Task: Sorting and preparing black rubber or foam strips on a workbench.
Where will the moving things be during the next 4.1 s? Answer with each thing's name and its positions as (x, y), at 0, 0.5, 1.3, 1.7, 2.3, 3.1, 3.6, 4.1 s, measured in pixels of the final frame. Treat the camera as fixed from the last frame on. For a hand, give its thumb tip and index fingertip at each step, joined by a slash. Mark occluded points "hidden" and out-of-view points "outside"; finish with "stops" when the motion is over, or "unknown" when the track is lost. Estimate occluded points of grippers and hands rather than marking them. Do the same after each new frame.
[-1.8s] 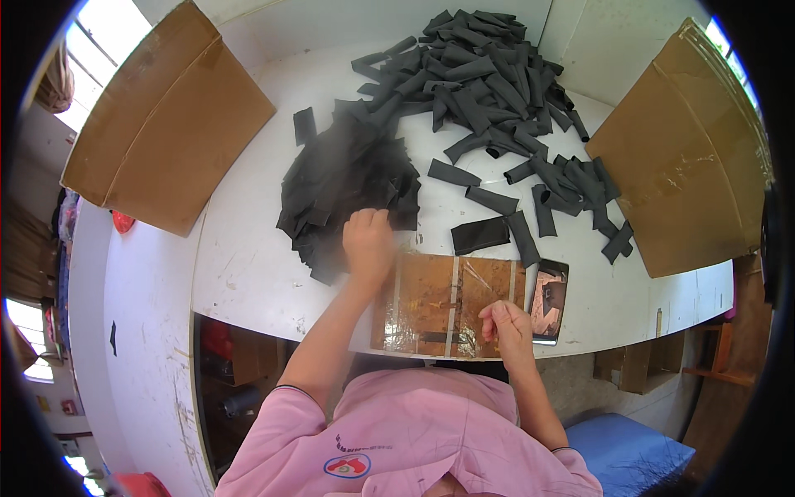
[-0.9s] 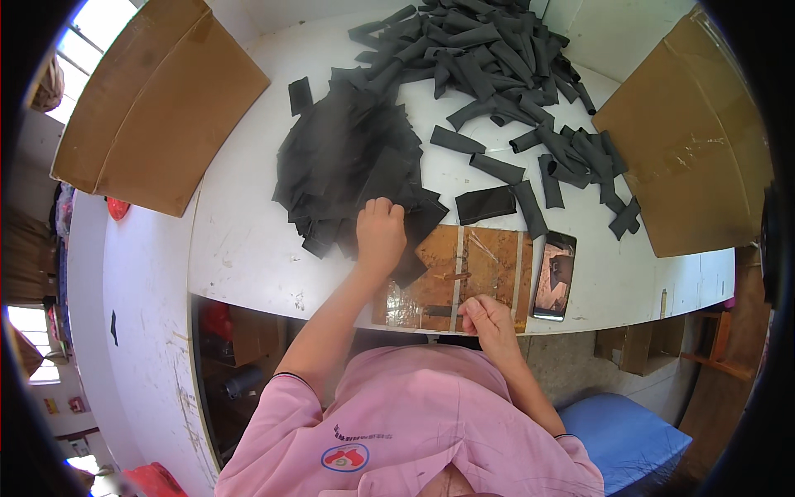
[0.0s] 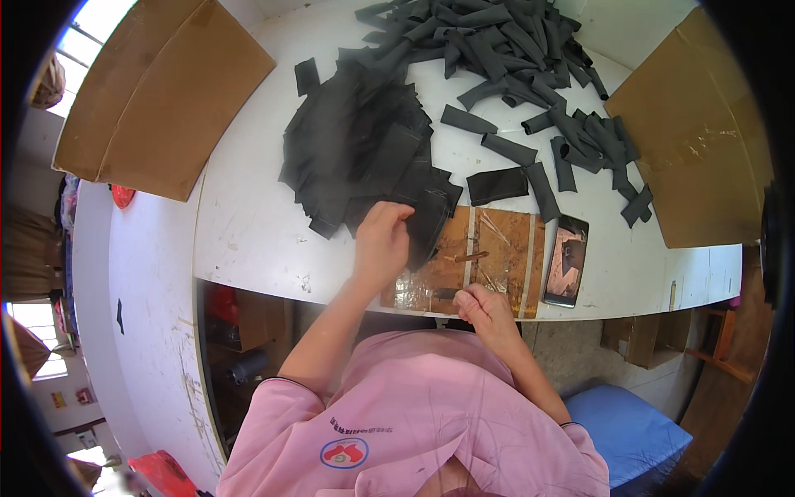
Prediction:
black fabric sleeve: (425, 227) (426, 228) (459, 293) (467, 291) (472, 285) (420, 273) (419, 275) (421, 266)
left hand: (401, 225)/(403, 206) (408, 255)/(417, 242) (427, 316)/(425, 286) (443, 322)/(443, 304) (446, 313)/(447, 303) (404, 293)/(404, 283) (399, 292)/(399, 285) (407, 280)/(404, 280)
right hand: (461, 297)/(462, 306) (457, 301)/(459, 306) (473, 282)/(460, 273) (483, 282)/(473, 271) (487, 285)/(480, 271) (528, 401)/(438, 440) (488, 384)/(472, 385) (506, 321)/(502, 317)

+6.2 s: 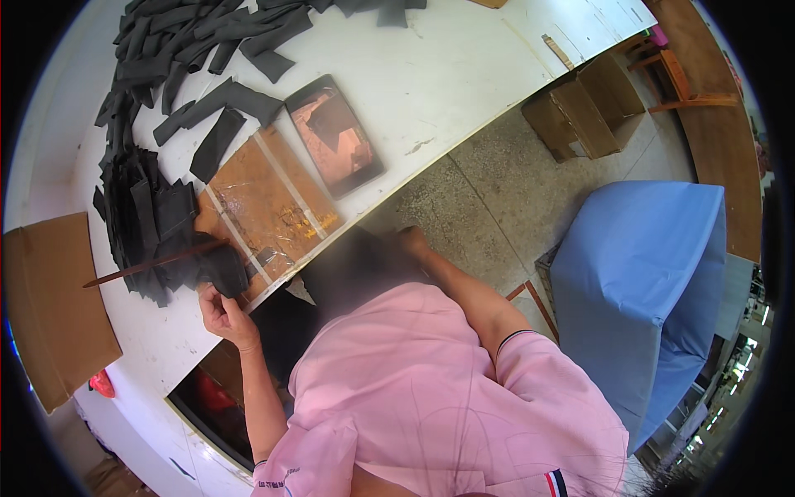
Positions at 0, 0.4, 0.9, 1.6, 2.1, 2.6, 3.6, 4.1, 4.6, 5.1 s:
black fabric sleeve: (224, 267) (225, 266) (220, 277) (231, 277) (247, 272) (250, 262) (240, 255) (225, 293) (207, 253) (195, 268)
left hand: (223, 289)/(222, 288) (224, 284)/(224, 284) (220, 294)/(220, 293) (226, 294)/(224, 291) (241, 296)/(237, 288) (245, 287)/(238, 282) (248, 282)/(236, 277) (239, 315)/(235, 313) (223, 281)/(209, 281) (210, 300)/(191, 286)
right hand: (394, 238)/(399, 239) (411, 247)/(411, 243) (433, 253)/(434, 256) unknown

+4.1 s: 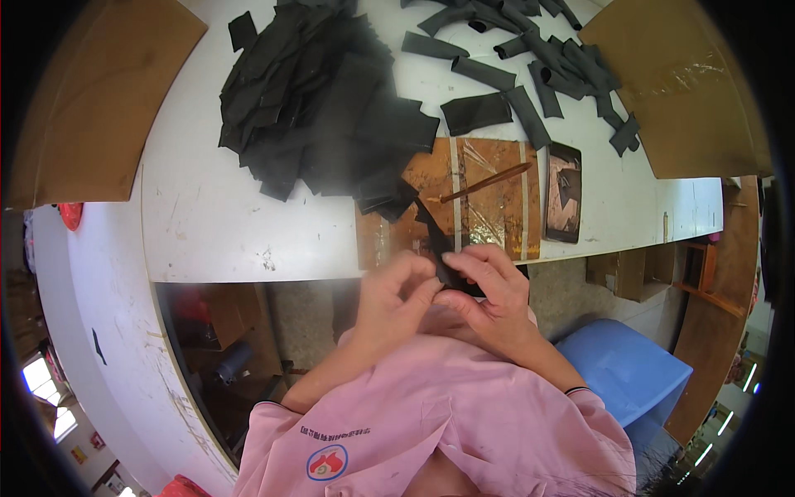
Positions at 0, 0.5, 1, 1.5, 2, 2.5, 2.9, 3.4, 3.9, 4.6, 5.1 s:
black fabric sleeve: (442, 252) (442, 202) (439, 211) (449, 241) (478, 249) (470, 175) (463, 183) (464, 176) (493, 188) (636, 40) hidden
black fabric sleeve: hidden hidden hidden hidden hidden hidden hidden hidden hidden (398, 118) (423, 244)
left hand: (432, 279)/(429, 274) (438, 238)/(426, 228) (447, 255)/(434, 227) (435, 242)/(432, 218) (465, 250)/(465, 236) (430, 163)/(461, 134) (457, 172)/(453, 130) (473, 186)/(474, 172) (500, 188)/(497, 163) (428, 139)/(415, 128) (384, 210)/(402, 213)
right hand: (450, 286)/(457, 264) (465, 242)/(464, 234) (463, 242)/(464, 235) (461, 231)/(460, 247) (485, 249)/(488, 247) (496, 147)/(493, 173) (475, 166)/(473, 179) (461, 202)/(474, 191) (463, 204)/(469, 193) (559, 109)/(523, 125) (450, 267)/(469, 240)

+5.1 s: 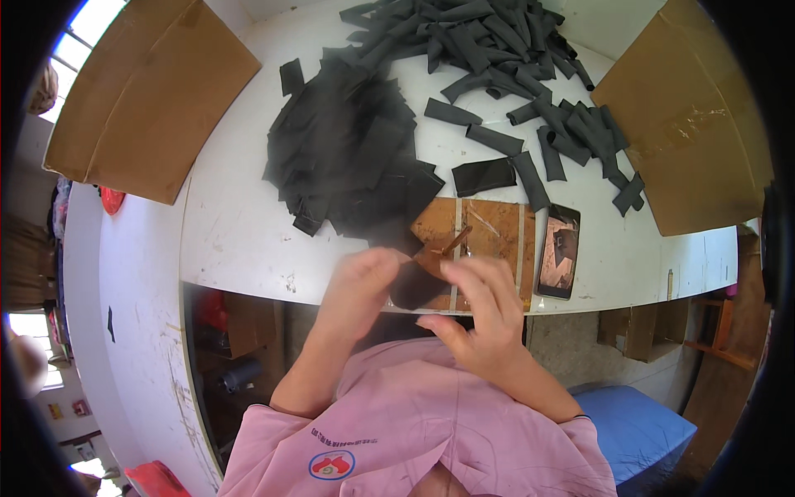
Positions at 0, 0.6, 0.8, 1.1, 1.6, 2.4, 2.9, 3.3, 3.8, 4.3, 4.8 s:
black fabric sleeve: (415, 285) (441, 319) (440, 323) (439, 285) (434, 268) (449, 289) (457, 236) (464, 242) (444, 227) (453, 241) (595, 101)
left hand: (385, 253)/(401, 257) (419, 288)/(428, 286) (420, 307)/(426, 299) (417, 295)/(418, 293) (426, 287)/(422, 271) (445, 307)/(446, 281) (414, 221)/(450, 202) (445, 242)/(447, 210) (460, 239)/(457, 221) (433, 235)/(444, 222) (387, 241)/(389, 216)
right hand: (429, 303)/(446, 282) (446, 307)/(449, 303) (443, 313)/(445, 307) (433, 300)/(444, 275) (451, 281)/(452, 276) (468, 285)/(469, 289) (472, 210)/(473, 231) (476, 231)/(471, 227) (450, 256)/(464, 250) (454, 256)/(469, 249) (527, 147)/(489, 188)

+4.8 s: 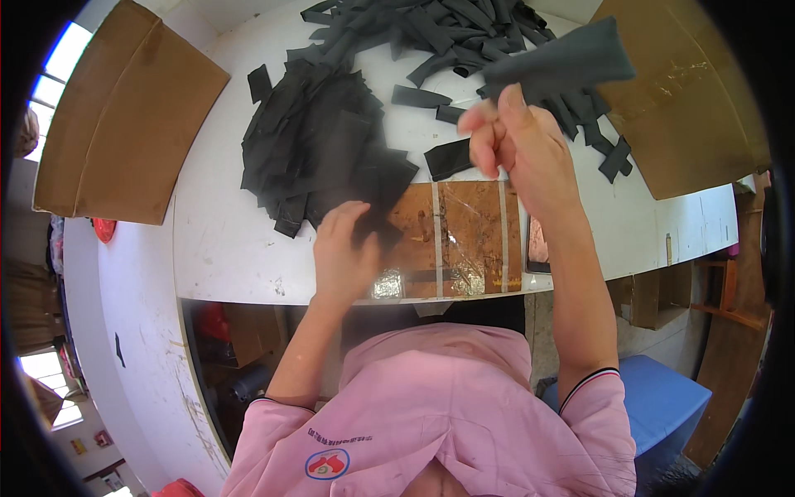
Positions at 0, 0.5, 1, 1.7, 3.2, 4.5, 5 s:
black fabric sleeve: (376, 229) (375, 236) (374, 288) (395, 330) (428, 298) (443, 225) (422, 224)
left hand: (367, 234)/(367, 208) (348, 235)/(349, 224) (324, 259)/(344, 251) (363, 325)/(370, 319) (407, 297)/(413, 277) (423, 225)/(422, 187) (395, 218)/(395, 210)
right hand: (492, 121)/(461, 168) (400, 297)/(400, 280) (379, 280)/(386, 273) (392, 324)/(400, 318) (434, 268)/(431, 280) (438, 219)/(445, 215) (419, 248)/(445, 218)

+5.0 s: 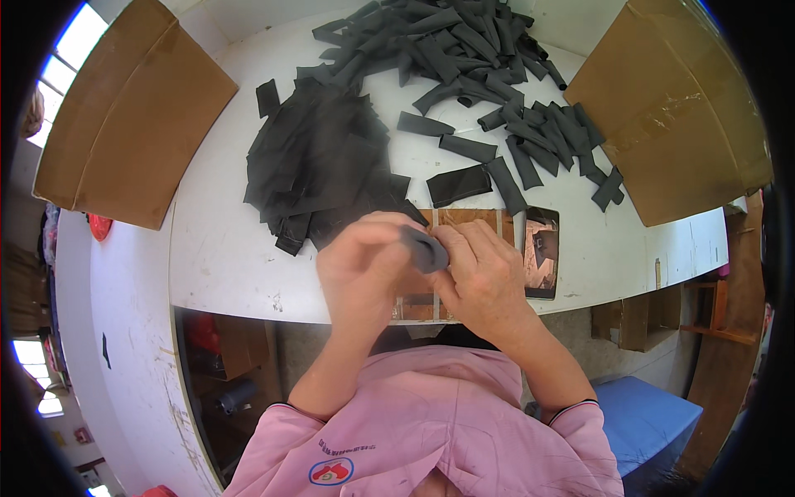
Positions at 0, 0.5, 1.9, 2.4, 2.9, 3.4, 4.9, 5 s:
black fabric sleeve: (425, 250) (463, 255) (558, 87) hidden hidden hidden hidden hidden
black fabric sleeve: hidden hidden (377, 253) (383, 261) (392, 272) (417, 274) (435, 255) (431, 254)
left hand: (401, 244)/(401, 235) (468, 272)/(461, 250) (356, 266)/(366, 239) (370, 264)/(374, 255) (400, 296)/(399, 293) (406, 300)/(404, 277) (423, 256)/(426, 230) (426, 257)/(426, 235)
right hand: (420, 272)/(446, 244) (434, 273)/(440, 259) (505, 167)/(483, 184) (420, 306)/(426, 303) (415, 302)/(419, 288) (424, 310)/(426, 312) (434, 259)/(442, 238) (429, 272)/(442, 241)

